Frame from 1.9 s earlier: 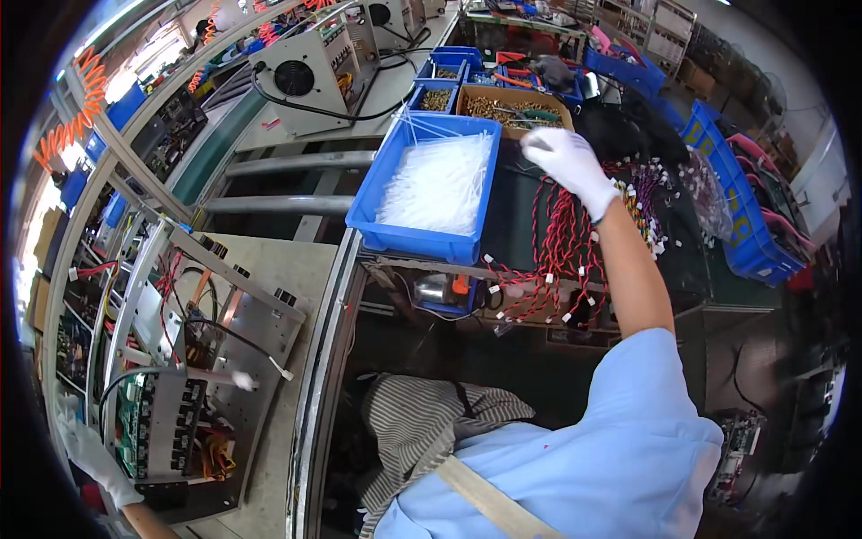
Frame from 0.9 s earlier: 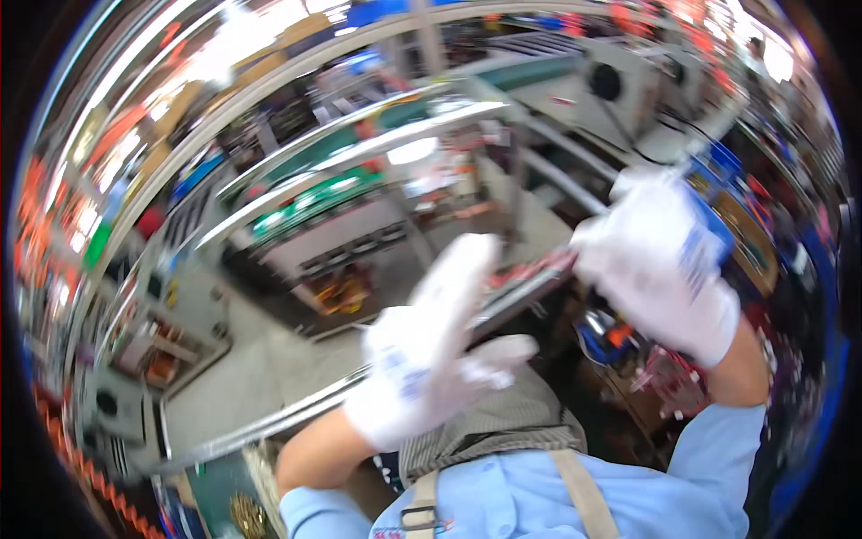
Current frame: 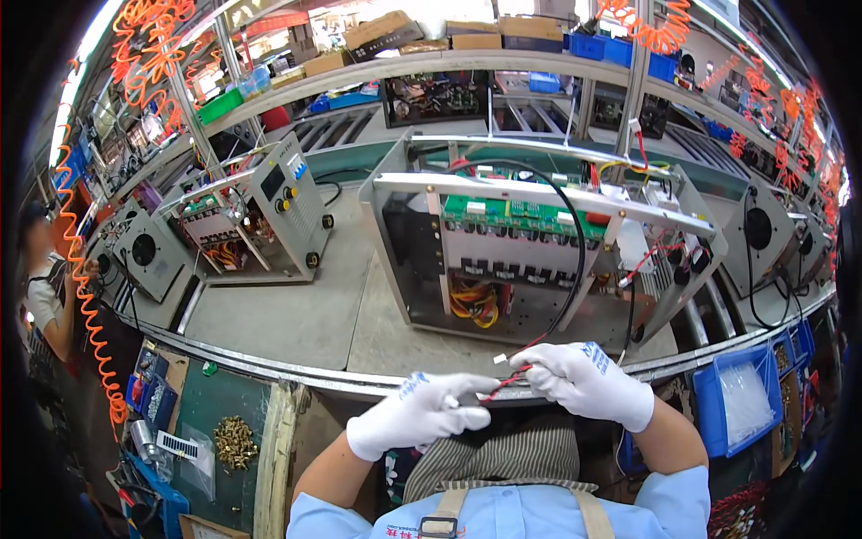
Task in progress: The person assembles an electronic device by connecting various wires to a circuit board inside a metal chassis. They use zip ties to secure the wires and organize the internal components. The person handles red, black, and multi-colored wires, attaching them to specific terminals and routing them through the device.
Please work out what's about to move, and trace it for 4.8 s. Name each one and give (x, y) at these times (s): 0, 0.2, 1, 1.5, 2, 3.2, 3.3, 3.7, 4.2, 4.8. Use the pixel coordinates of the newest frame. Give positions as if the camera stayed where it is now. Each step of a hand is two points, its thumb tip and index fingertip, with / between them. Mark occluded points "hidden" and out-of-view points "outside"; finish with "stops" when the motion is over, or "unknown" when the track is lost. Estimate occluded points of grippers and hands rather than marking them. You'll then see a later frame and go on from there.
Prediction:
red and black twisted wire: (505, 384) (465, 462) (433, 307) (468, 169) (409, 259) (404, 257) (406, 258) (399, 263) (401, 259) (424, 253)
bunch of white zip ties: (451, 402) (443, 366) (413, 228) (423, 284) (430, 329) hidden hidden hidden hidden hidden
left hand: (482, 408)/(492, 391) (432, 366)/(438, 362) (430, 217)/(432, 216) (445, 318)/(440, 319) (456, 340)/(459, 331) (453, 322)/(453, 325) (452, 323)/(454, 324) (447, 325)/(450, 331) (450, 327)/(452, 327) (495, 403)/(507, 393)
right hand: (532, 379)/(519, 365) (589, 336)/(573, 321) (438, 157)/(436, 163) (677, 117)/(670, 117) (479, 364)/(472, 357) (507, 305)/(499, 306) (506, 305)/(499, 307) (507, 311)/(496, 310) (506, 308)/(495, 304) (500, 401)/(497, 389)

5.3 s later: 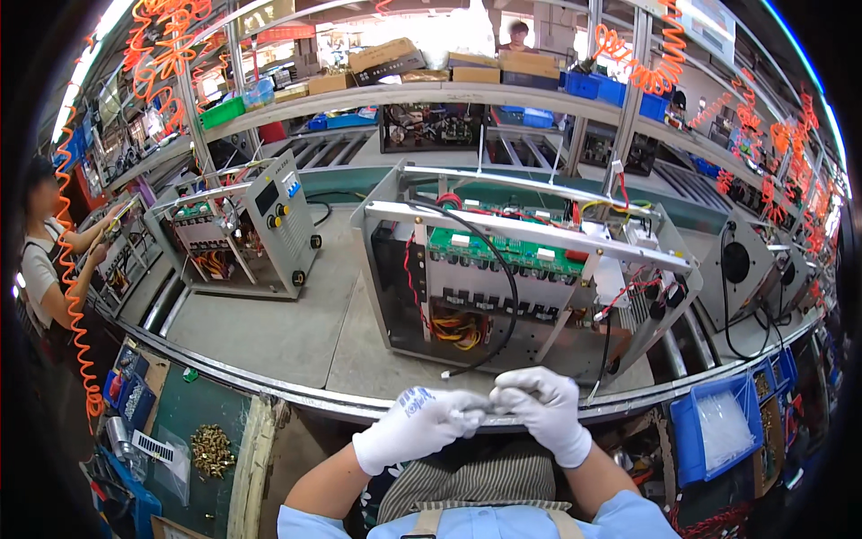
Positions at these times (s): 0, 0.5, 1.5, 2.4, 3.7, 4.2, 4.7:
bunch of white zip ties: hidden (458, 202) (485, 169) (500, 191) hidden hidden hidden
white zip tie: hidden hidden hidden hidden (464, 261) (482, 224) (477, 230)
left hand: (462, 411)/(473, 391) (439, 213)/(448, 203) (479, 190)/(471, 197) (484, 200)/(473, 209) (481, 241)/(490, 240) (472, 229)/(483, 222) (473, 240)/(479, 249)
right hand: (507, 392)/(504, 380) (573, 219)/(562, 211) (513, 218)/(506, 219) (577, 224)/(584, 229) (494, 236)/(476, 222) stops

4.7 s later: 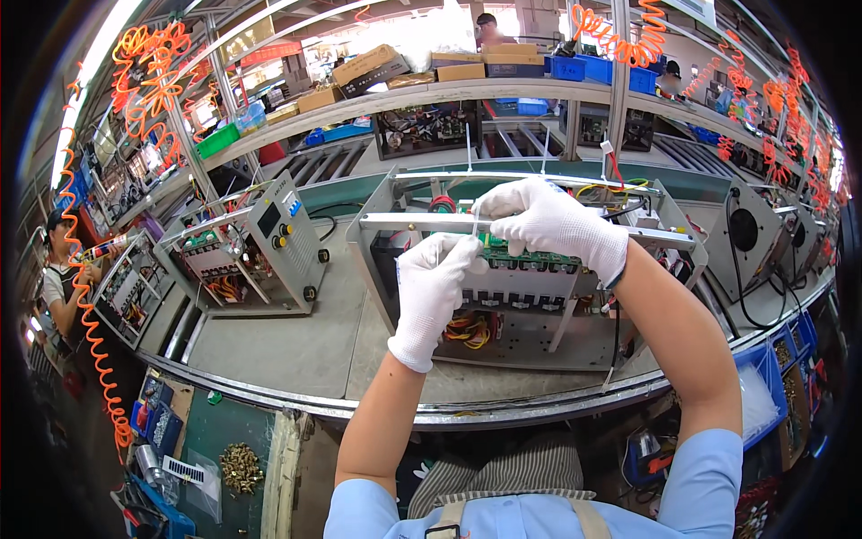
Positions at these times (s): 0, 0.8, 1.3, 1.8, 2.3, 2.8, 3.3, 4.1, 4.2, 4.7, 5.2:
bunch of white zip ties: hidden (457, 296) (448, 331) (441, 355) (436, 373) (438, 375) (444, 368) hidden hidden hidden hidden
white zip tie: (475, 229) (484, 219) (475, 249) stops
white zip tie: hidden hidden hidden (488, 324) (478, 314) (489, 310) (444, 318) (441, 321) (440, 320) (436, 322) (424, 318)
left hand: (471, 240)/(479, 248) (475, 215)/(475, 215) (504, 404)/(511, 398) (409, 335)/(412, 325) (419, 328)/(426, 320) (415, 327)/(423, 321) (412, 322)/(415, 319) (435, 332)/(435, 323) (434, 329)/(433, 324) (436, 329)/(432, 322) (426, 317)/(415, 317)
right hand: (495, 229)/(478, 224) (494, 229)/(478, 218) (498, 403)/(486, 388) (537, 322)/(533, 317) (505, 344)/(502, 333) (512, 339)/(509, 330) (477, 329)/(471, 322) (451, 327)/(448, 317) (451, 325)/(449, 317) (446, 331)/(443, 324) (451, 327)/(445, 326)

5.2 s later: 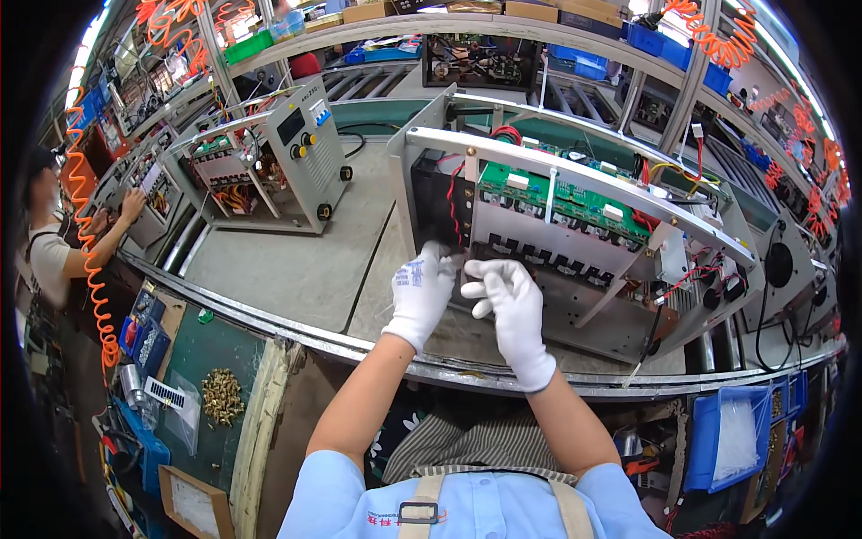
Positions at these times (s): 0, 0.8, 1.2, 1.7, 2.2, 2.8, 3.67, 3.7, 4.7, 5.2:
bunch of white zip ties: hidden hidden hidden (455, 342) (464, 346) (476, 346) hidden hidden hidden hidden
white zip tie: (458, 263) (481, 282) stops
white zip tie: hidden (543, 345) (491, 316) hidden hidden (487, 292) (512, 271) (515, 272) (510, 283) (515, 298)
left hand: (455, 260)/(443, 258) (464, 340)/(466, 332) (471, 302)/(476, 308) (476, 311)/(478, 308) (488, 295)/(493, 296) (494, 292)/(498, 290) (504, 285)/(504, 276) (506, 287)/(505, 279) (511, 297)/(512, 292) (507, 288)/(496, 281)
right hand: (485, 278)/(477, 276) (557, 342)/(554, 341) (504, 316)/(508, 270) (507, 284)/(509, 262) (501, 300)/(508, 267) (498, 264)/(500, 267) (515, 286)/(517, 281) (518, 287)/(520, 281) (525, 294)/(523, 284) (512, 325)/(511, 320)

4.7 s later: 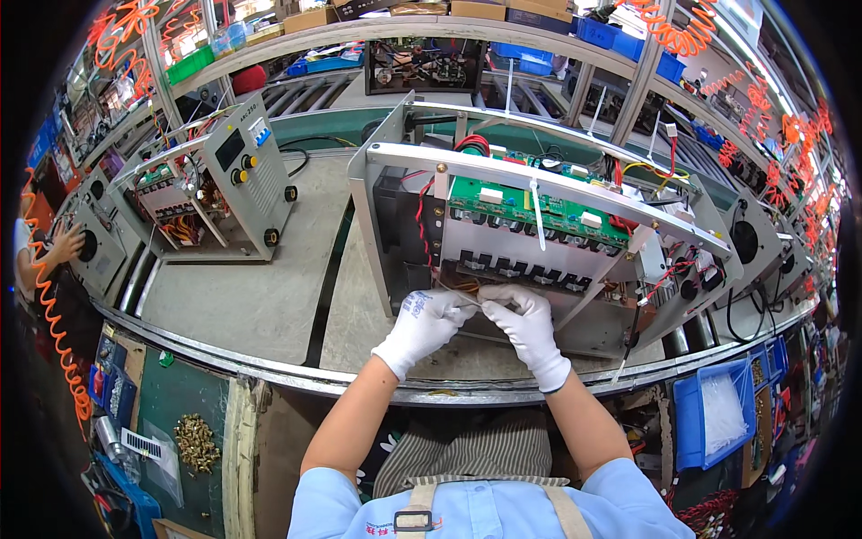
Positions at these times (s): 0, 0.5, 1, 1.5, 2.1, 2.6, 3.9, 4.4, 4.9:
bunch of white zip ties: hidden hidden hidden (429, 336) (507, 368) (540, 370) (585, 377) (556, 335) (564, 318)
red and blue twisted wire: hidden hidden hidden hidden hidden outside (604, 393) (610, 352) (615, 348)
left hand: (471, 309)/(471, 303) (465, 300)/(453, 294) (456, 289)/(456, 300) (465, 340)/(481, 340) (531, 380)/(534, 384) (557, 389)/(554, 389) (604, 397)/(598, 355) (594, 354)/(584, 329) (597, 334)/(590, 318)
right hand: (485, 305)/(481, 294) (475, 338)/(474, 334) (476, 309)/(468, 310) (455, 395)/(448, 410) outside outside (608, 406)/(617, 385) (629, 359)/(629, 345) (605, 351)/(605, 334)

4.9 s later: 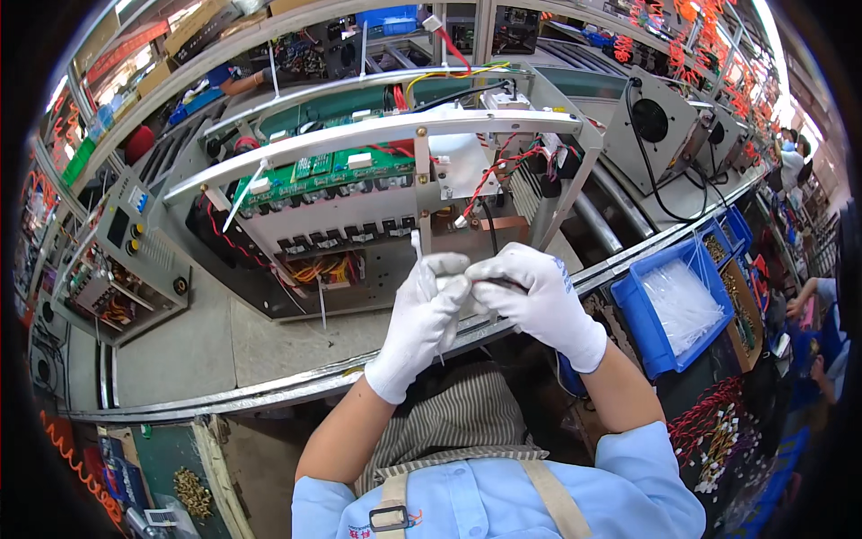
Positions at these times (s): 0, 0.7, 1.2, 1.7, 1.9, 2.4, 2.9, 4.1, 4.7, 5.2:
bunch of white zip ties: (423, 269) (433, 253) (312, 343) outside outside hidden hidden (453, 329) (447, 312) hidden
red and blue twisted wire: (496, 283) (473, 218) hidden hidden hidden (483, 272) (490, 274) (478, 294) (470, 295) (469, 294)
thin white zip tie: hidden hidden hidden hidden hidden hidden hidden (517, 328) (524, 334) (507, 343)
left hand: (463, 275)/(461, 259) (454, 244)/(472, 246) (315, 372)/(316, 349) outside outside outside (245, 461)/(240, 450) (485, 351)/(493, 349) (464, 317)/(484, 310) (491, 364)/(499, 360)
right hand: (482, 291)/(477, 272) (484, 229)/(495, 233) (518, 215)/(509, 199) unknown

